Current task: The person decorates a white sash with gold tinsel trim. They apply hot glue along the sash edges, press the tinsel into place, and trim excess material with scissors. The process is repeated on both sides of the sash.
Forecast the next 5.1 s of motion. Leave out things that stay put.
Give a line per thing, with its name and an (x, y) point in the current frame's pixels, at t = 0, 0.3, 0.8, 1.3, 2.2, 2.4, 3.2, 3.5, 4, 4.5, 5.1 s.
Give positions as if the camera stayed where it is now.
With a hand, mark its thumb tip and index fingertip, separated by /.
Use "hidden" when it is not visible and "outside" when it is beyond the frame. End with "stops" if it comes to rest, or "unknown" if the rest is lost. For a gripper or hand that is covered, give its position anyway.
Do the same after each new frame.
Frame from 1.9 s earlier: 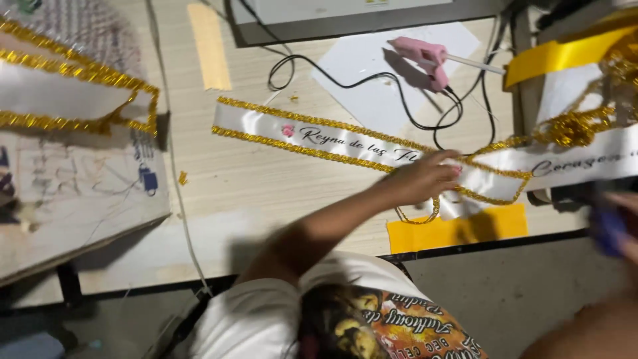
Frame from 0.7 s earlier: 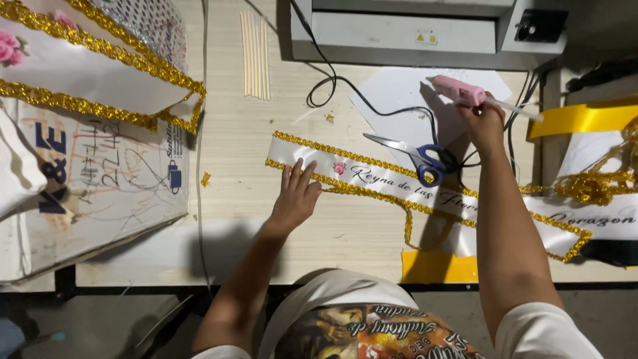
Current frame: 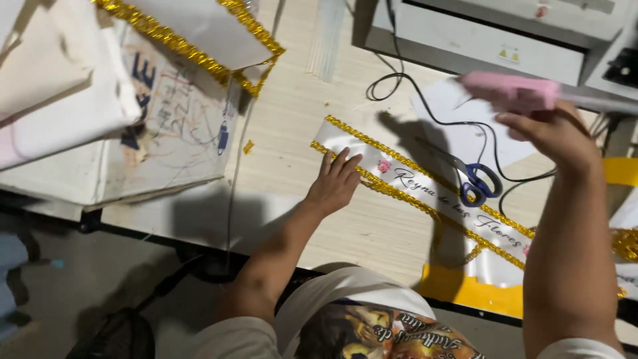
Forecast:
white Reyna de las Flores sash: (451, 205) (451, 205) (451, 205) (451, 205) (451, 205) (451, 205) (451, 205) (451, 205) (451, 205) (451, 205) (435, 196)
pink hot glue gun: (513, 94) (379, 105) (332, 118) (332, 118) (341, 109) (346, 105) (356, 94) (358, 95) (503, 101) (534, 113) (534, 113)
gold tinsel trim strand: (435, 217) (435, 217) (435, 217) (435, 217) (435, 217) (435, 217) (435, 217) (435, 217) (435, 217) (435, 217) (353, 135)
left hand: (357, 180)/(353, 174) (354, 179)/(353, 171) (350, 179)/(351, 170) (350, 181)/(352, 171) (352, 180)/(354, 172) (352, 179)/(354, 170) (354, 179)/(357, 170) (353, 178)/(355, 170) (356, 178)/(352, 173) (356, 181)/(353, 176) (316, 146)/(320, 143)
right hand: (503, 114)/(505, 102) (382, 121)/(381, 111) (332, 130)/(335, 122) (330, 130)/(335, 122) (339, 123)/(344, 115) (342, 118)/(348, 107) (350, 106)/(357, 95) (353, 109)/(361, 95) (492, 118)/(496, 113) (519, 183)/(534, 184) (367, 133)/(365, 139)

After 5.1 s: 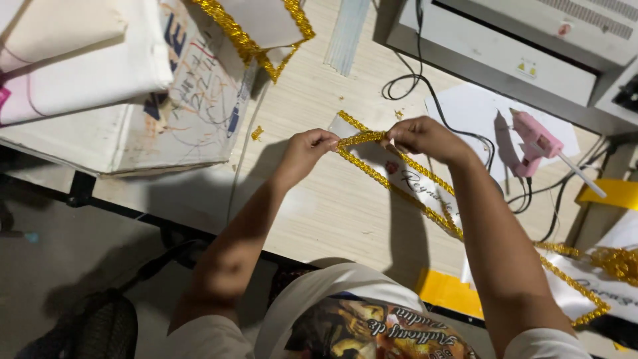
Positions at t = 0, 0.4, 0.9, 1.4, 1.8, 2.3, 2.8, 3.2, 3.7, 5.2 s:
white Reyna de las Flores sash: (444, 206) (432, 187) (411, 174) (404, 176) (404, 175) (402, 174) (400, 172) (399, 174) (403, 179) (412, 177)
gold tinsel trim strand: (369, 137) (347, 103) (333, 106) (331, 114) (332, 114) (333, 115) (334, 113) (333, 114) (334, 115) (334, 119)
left hand: (334, 143)/(338, 141) (323, 119)/(324, 118) (319, 118)/(320, 119) (321, 124)/(317, 123) (321, 123)/(318, 123) (320, 124)/(315, 121) (317, 135)/(319, 128) (322, 131)/(318, 130) (322, 132)/(320, 131) (324, 137)/(321, 125)
right hand: (389, 136)/(385, 142) (367, 99)/(364, 101) (343, 92)/(344, 94) (343, 103)/(349, 96) (341, 100)/(344, 93) (341, 101)/(343, 93) (342, 101)/(347, 93) (346, 97)/(336, 82) (352, 110)/(343, 98) (346, 134)/(340, 113)

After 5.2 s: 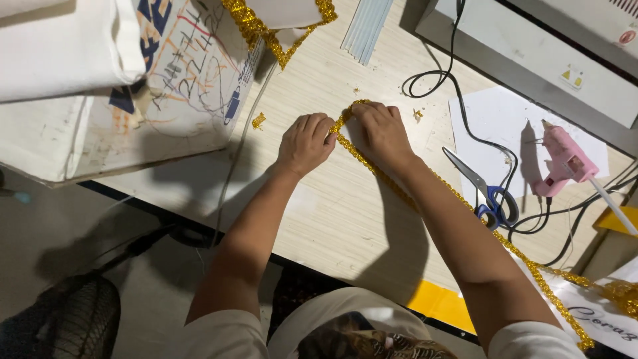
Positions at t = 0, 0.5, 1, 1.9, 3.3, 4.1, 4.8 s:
white Reyna de las Flores sash: (424, 189) (414, 202) (448, 189) (419, 195) (414, 199) (412, 192) (411, 190)
right hand: (357, 133)/(353, 109) (350, 137)/(343, 118) (350, 140)/(340, 122) (368, 128)/(350, 108) (353, 117)/(348, 103) (370, 104)/(367, 95) (358, 106)/(356, 89)

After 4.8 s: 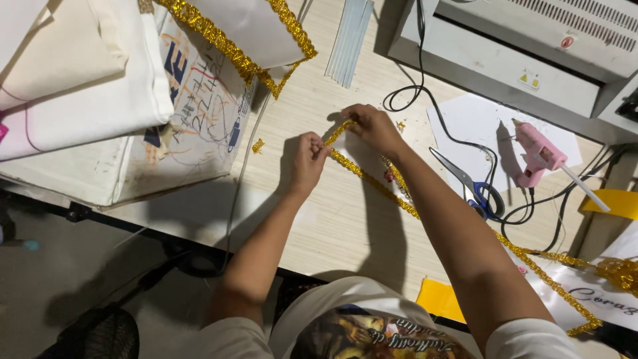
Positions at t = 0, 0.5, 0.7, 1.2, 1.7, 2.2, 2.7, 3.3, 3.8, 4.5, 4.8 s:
white Reyna de las Flores sash: (405, 196) (418, 197) (419, 197) (420, 197) (420, 198) (418, 197) (419, 201) (424, 200) (426, 204) (450, 211) (452, 210)
gold tinsel trim strand: (341, 130) (347, 123) (346, 125) (344, 126) (344, 126) (351, 119) (349, 121) (355, 120) (358, 119) (373, 122) (378, 118)
left hand: (331, 148)/(322, 140) (335, 136)/(320, 119) (335, 132)/(324, 114) (310, 128)/(305, 119) (338, 127)/(324, 99) (343, 127)/(331, 96) (340, 130)/(330, 104) (298, 125)/(301, 135) (348, 134)/(341, 107) (332, 105)/(337, 107) (373, 119)/(372, 95)
right hand: (347, 129)/(343, 115) (357, 120)/(354, 99) (356, 120)/(350, 98) (355, 115)/(351, 100) (356, 109)/(348, 102) (353, 123)/(348, 101) (362, 118)/(359, 110) (374, 117)/(365, 104) (374, 117)/(368, 103) (385, 110)/(385, 112) (389, 112)/(391, 109)

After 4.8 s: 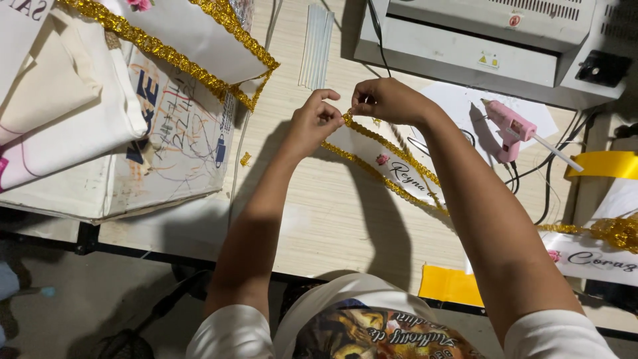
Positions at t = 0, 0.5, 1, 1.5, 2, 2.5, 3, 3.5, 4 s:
white Reyna de las Flores sash: (432, 193) (429, 192) (426, 193) (427, 193) (431, 195) (445, 192) (452, 196) (440, 193) (454, 191)
gold tinsel trim strand: (347, 119) (343, 115) (343, 120) (348, 117) (351, 116) (388, 105) (398, 153) (399, 152) (415, 151)
left hand: (343, 120)/(337, 98) (333, 126)/(325, 100) (337, 131)/(337, 103) (345, 124)/(343, 122) (345, 107)/(346, 101) (351, 118)/(359, 114) (358, 104)/(366, 97) (357, 105)/(366, 96) (348, 110)/(359, 105)
right hand: (355, 111)/(357, 108) (353, 110)/(349, 98) (353, 115)/(347, 102) (354, 114)/(350, 103) (360, 113)/(355, 102) (415, 109)/(409, 98) (438, 174)/(439, 174) (428, 216)/(434, 205) (501, 228)/(493, 228)

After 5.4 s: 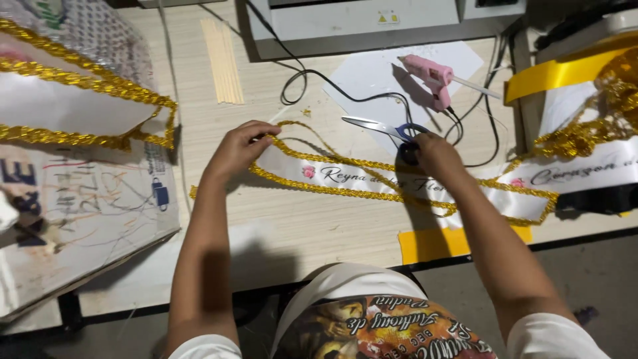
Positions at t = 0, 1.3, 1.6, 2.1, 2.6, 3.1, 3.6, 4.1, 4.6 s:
white Reyna de las Flores sash: (399, 184) (368, 201) (356, 198) (368, 195) (373, 188) (367, 192) stops
blue-handled scissors: (393, 131) (340, 170) (332, 171) (337, 164) (327, 156) (322, 155) (318, 155) stops
gold tinsel trim strand: (324, 146) (292, 139) (291, 140) (297, 135) (293, 133) (295, 136) (298, 137) stops
left hand: (272, 141)/(279, 131) (262, 149)/(265, 126) (261, 149)/(262, 124) (268, 144)/(271, 120) (271, 138)/(273, 115) (276, 140)/(279, 121) (278, 142)/(283, 126) stops
right hand: (414, 159)/(415, 153) (355, 210)/(343, 187) (348, 208)/(338, 187) (351, 201)/(341, 181) (340, 195)/(330, 174) (335, 191)/(325, 174) (335, 188)/(323, 176) (332, 188)/(319, 177) (329, 188)/(316, 176)

